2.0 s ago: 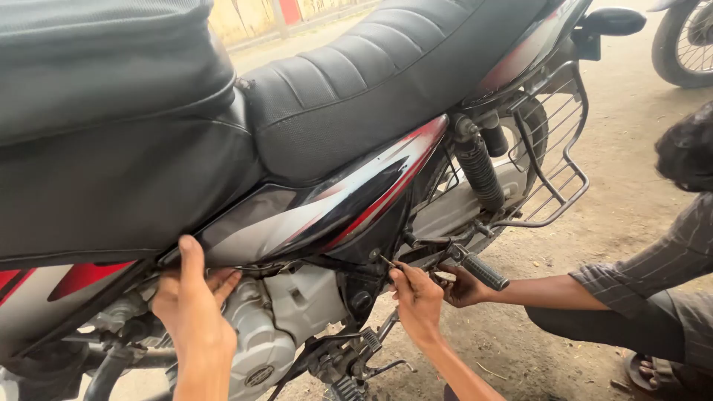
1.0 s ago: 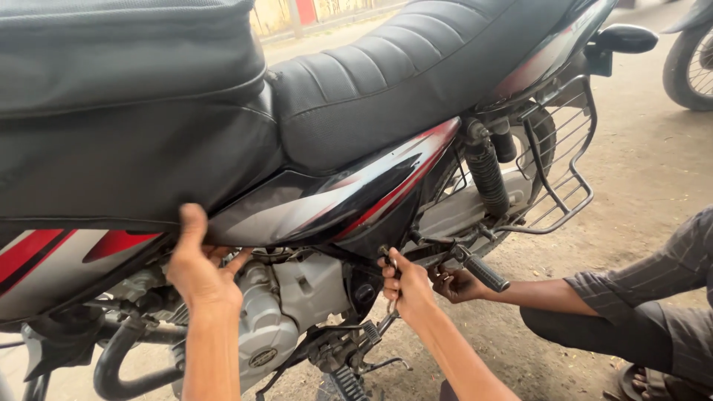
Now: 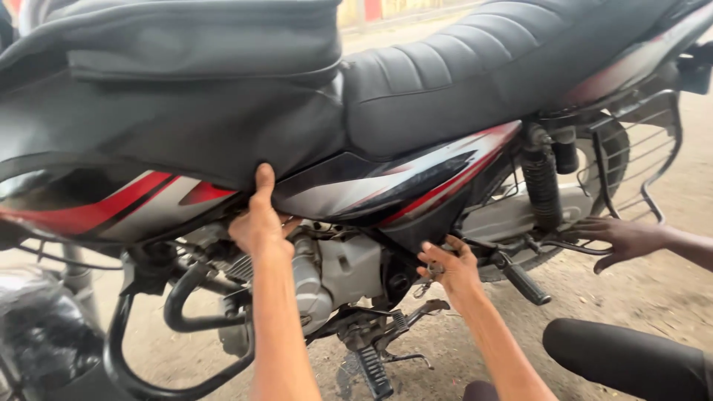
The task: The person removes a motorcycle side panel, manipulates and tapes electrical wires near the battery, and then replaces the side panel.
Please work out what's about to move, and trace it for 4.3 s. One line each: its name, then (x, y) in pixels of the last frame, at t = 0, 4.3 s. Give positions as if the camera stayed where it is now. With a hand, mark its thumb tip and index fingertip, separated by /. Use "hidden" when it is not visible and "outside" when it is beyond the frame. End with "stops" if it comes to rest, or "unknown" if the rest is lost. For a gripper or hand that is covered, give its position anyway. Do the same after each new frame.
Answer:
black, silver and red side panel: (401, 187) (469, 356)
left hand: (267, 162)/(272, 192) (415, 277)/(418, 277)
right hand: (428, 246)/(444, 239) (437, 203)/(433, 198)

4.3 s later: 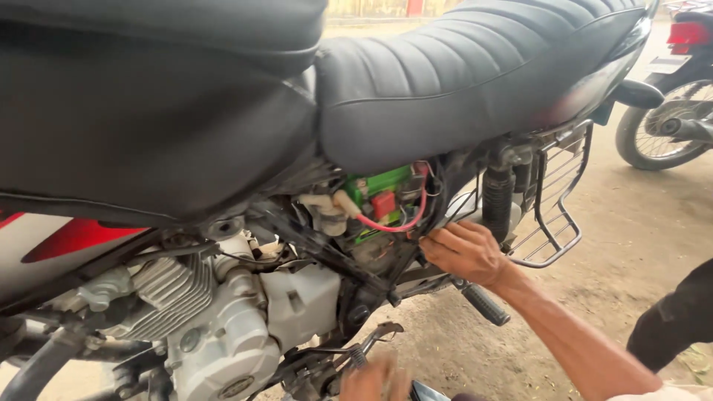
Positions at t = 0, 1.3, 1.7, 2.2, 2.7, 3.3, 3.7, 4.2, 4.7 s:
thin black electrical wires: (423, 232) (424, 233) (424, 235) (426, 230) (423, 238) (433, 244) (439, 244) (437, 243) (436, 221)
left hand: (406, 338)/(405, 333) (417, 236)/(418, 236) (419, 237)/(420, 240) (422, 237)/(422, 235) (425, 238)/(421, 247) (431, 247)/(428, 255) (436, 243)/(430, 248) (438, 242)/(431, 250) (445, 317)/(432, 300)
right hand: (427, 247)/(424, 243) (440, 235)/(442, 225) (446, 244)/(445, 223) (443, 226)/(443, 228) (439, 239)/(445, 244) (443, 257)/(448, 238) (447, 253)/(460, 236) (451, 248)/(468, 238) (450, 318)/(455, 304)

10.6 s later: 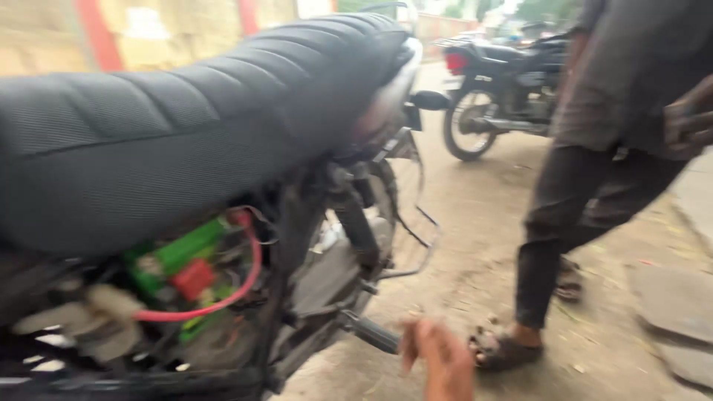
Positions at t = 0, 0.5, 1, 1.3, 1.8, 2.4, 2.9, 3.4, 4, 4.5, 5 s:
black electrical tape roll: hidden (675, 231) outside outside outside outside outside outside outside outside outside
right hand: (427, 322)/(408, 330) outside/(674, 230) (392, 372)/(390, 370) outside outside outside outside outside outside outside outside

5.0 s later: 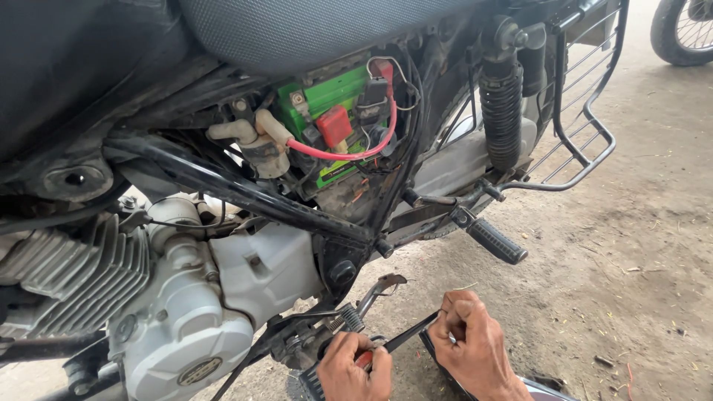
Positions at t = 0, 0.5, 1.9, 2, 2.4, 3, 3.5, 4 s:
black electrical tape roll: (368, 359) (350, 359) (241, 222) hidden hidden hidden (227, 251) (227, 251)
strip of black tape: hidden hidden hidden hidden (400, 392) (410, 385) (410, 381) (396, 380)
left hand: (377, 348)/(370, 349) (363, 345)/(358, 336) (267, 248)/(243, 235) (272, 246)/(243, 230) (250, 235)/(240, 223) (251, 275)/(239, 232) (334, 334)/(350, 309) (389, 364)/(390, 357)
right hand: (438, 314)/(458, 314) (434, 327)/(447, 303) unknown

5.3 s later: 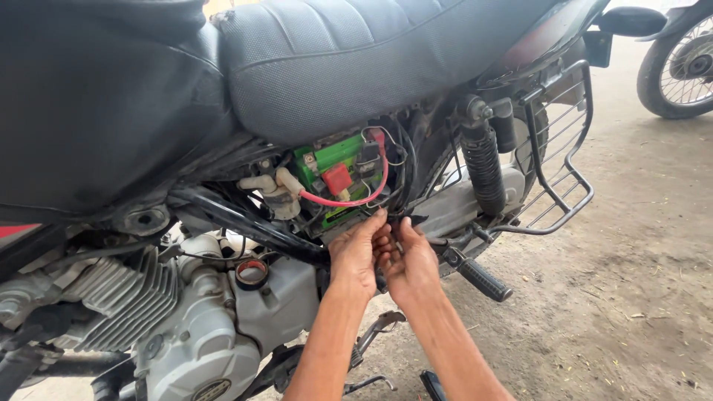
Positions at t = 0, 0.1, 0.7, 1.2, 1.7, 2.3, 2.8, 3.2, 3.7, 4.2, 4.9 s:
strip of black tape: (410, 222) (409, 218) (395, 211) (405, 218) (394, 219) (388, 215) (389, 211) (398, 209) (400, 211) (402, 214) (395, 205)
left hand: (380, 213)/(380, 222) (381, 214)/(382, 224) (388, 210)/(385, 198) (387, 213)/(383, 212) (387, 223)/(386, 215) (382, 213)/(382, 214) (385, 226)/(382, 214) (392, 219)/(393, 201) stops
right hand: (407, 219)/(401, 223) (406, 216)/(396, 221) (402, 210)/(387, 207) (399, 220)/(391, 221) (403, 224)/(397, 229) (392, 213)/(387, 215) (395, 208)/(393, 218) (408, 221)/(397, 214) (412, 214)/(417, 204) (411, 217)/(428, 196) (399, 206)/(419, 193)

